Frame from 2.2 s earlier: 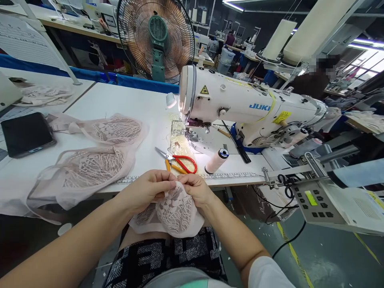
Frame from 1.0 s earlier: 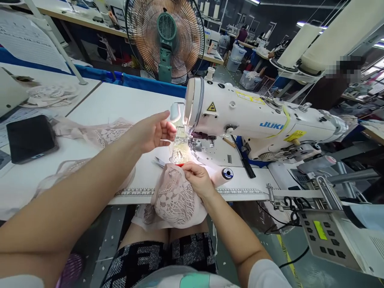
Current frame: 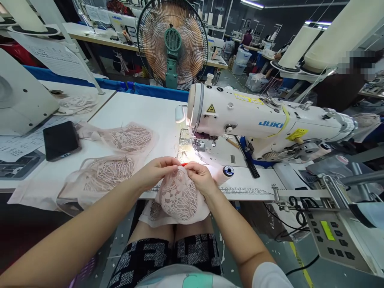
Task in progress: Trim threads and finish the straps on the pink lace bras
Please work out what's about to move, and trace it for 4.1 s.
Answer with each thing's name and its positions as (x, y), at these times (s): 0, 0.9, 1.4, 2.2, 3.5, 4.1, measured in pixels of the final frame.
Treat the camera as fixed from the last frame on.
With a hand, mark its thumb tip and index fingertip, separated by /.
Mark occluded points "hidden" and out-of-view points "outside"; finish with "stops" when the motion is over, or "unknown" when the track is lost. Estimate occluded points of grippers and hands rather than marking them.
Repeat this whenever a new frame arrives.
pink lace bra: (176, 198) (177, 198) (177, 198) (173, 213) (162, 233) (172, 242)
left hand: (182, 168)/(181, 169) (183, 172)/(179, 174) (183, 173)/(179, 175) (178, 185)/(171, 189) (171, 219)/(165, 217) (173, 250)/(166, 251)
right hand: (184, 171)/(182, 170) (184, 174)/(182, 174) (184, 174)/(182, 174) (173, 191)/(173, 186) (171, 217)/(167, 220) (222, 247)/(218, 246)

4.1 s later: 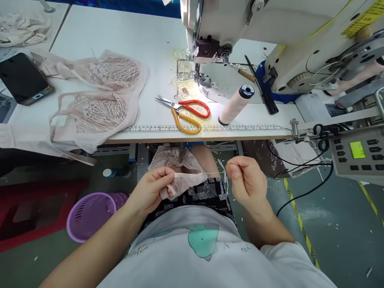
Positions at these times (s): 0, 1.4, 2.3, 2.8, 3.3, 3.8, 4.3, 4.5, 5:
pink lace bra: (177, 170) (181, 167) (183, 161) stops
left hand: (179, 176)/(173, 179) (188, 174)/(183, 177) (179, 182)/(187, 180) (182, 183)/(187, 182) (182, 182)/(187, 180) (179, 176)/(185, 174) (179, 179)/(187, 178) (177, 176)/(183, 175) (178, 180)/(185, 180)
right hand: (231, 168)/(227, 166) (193, 181)/(188, 184) (190, 179)/(185, 182) (192, 180)/(186, 182) (192, 180)/(186, 181) (190, 177)/(185, 181) (190, 177)/(184, 181) (189, 178)/(185, 180) (185, 182)/(185, 186)

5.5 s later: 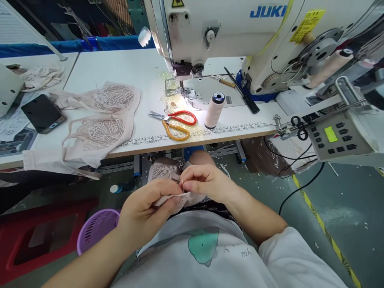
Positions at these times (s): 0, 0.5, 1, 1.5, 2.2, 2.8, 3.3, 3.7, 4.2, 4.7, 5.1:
pink lace bra: (171, 180) (179, 200) (176, 200) (176, 196) (175, 197) (175, 201) stops
left hand: (176, 197)/(181, 199) (192, 209)/(189, 210) (190, 207)/(186, 211) (188, 204)/(187, 206) (187, 205)/(184, 208) (173, 224)/(173, 227) (174, 223)/(173, 226) stops
right hand: (183, 185)/(183, 190) (194, 209)/(194, 207) (195, 187)/(200, 191) (208, 169)/(209, 173) (199, 188)/(197, 192) (190, 218)/(185, 224) (193, 218)/(185, 219) (185, 216)/(188, 220) stops

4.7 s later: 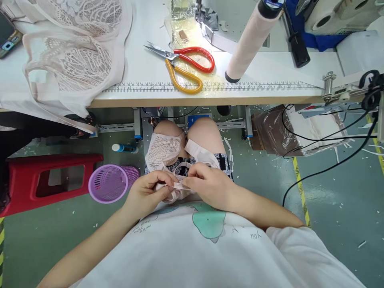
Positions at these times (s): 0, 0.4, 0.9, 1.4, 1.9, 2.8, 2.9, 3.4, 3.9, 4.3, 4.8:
pink lace bra: (176, 165) (175, 165) (174, 165) (174, 166) (174, 166) (169, 169) (169, 169) (169, 165) (170, 167) stops
left hand: (173, 187)/(171, 188) (172, 187)/(171, 187) (171, 188)/(170, 187) (172, 187)/(170, 187) (176, 187)/(175, 189) (189, 178)/(185, 182) (189, 177)/(185, 182) (195, 172)/(190, 178) stops
right hand: (185, 180)/(189, 184) (184, 180)/(190, 184) (184, 180)/(190, 185) (183, 182)/(189, 185) (186, 183)/(186, 186) (192, 177)/(187, 180) (192, 177)/(187, 180) (198, 172)/(194, 172) stops

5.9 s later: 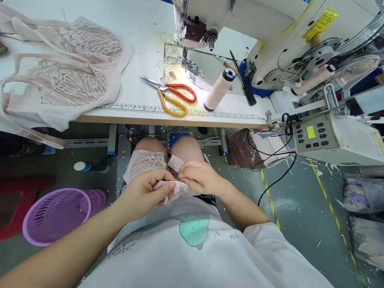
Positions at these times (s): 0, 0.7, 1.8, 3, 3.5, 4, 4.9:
left hand: (180, 185)/(173, 192) (169, 186)/(169, 190) (173, 182)/(164, 187) (175, 180)/(170, 185) (175, 181)/(171, 185) (175, 183)/(171, 185) (171, 189)/(180, 188)
right hand: (182, 181)/(180, 186) (186, 183)/(180, 178) (199, 168)/(199, 174) (181, 188)/(173, 188) (182, 187)/(173, 188) (182, 188)/(173, 188) (182, 184)/(176, 189)

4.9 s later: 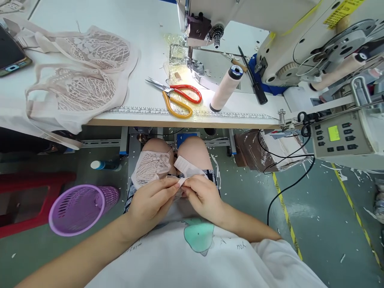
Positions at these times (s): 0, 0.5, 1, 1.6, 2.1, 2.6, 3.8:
pink lace bra: (167, 170) (166, 171) (164, 168) (157, 162) hidden (116, 185) (162, 172)
left hand: (174, 192)/(182, 192) (176, 192)/(184, 185) (179, 187)/(184, 181) unknown
right hand: (185, 187)/(180, 193) (189, 184)/(179, 186) (185, 182)/(182, 179) outside unknown

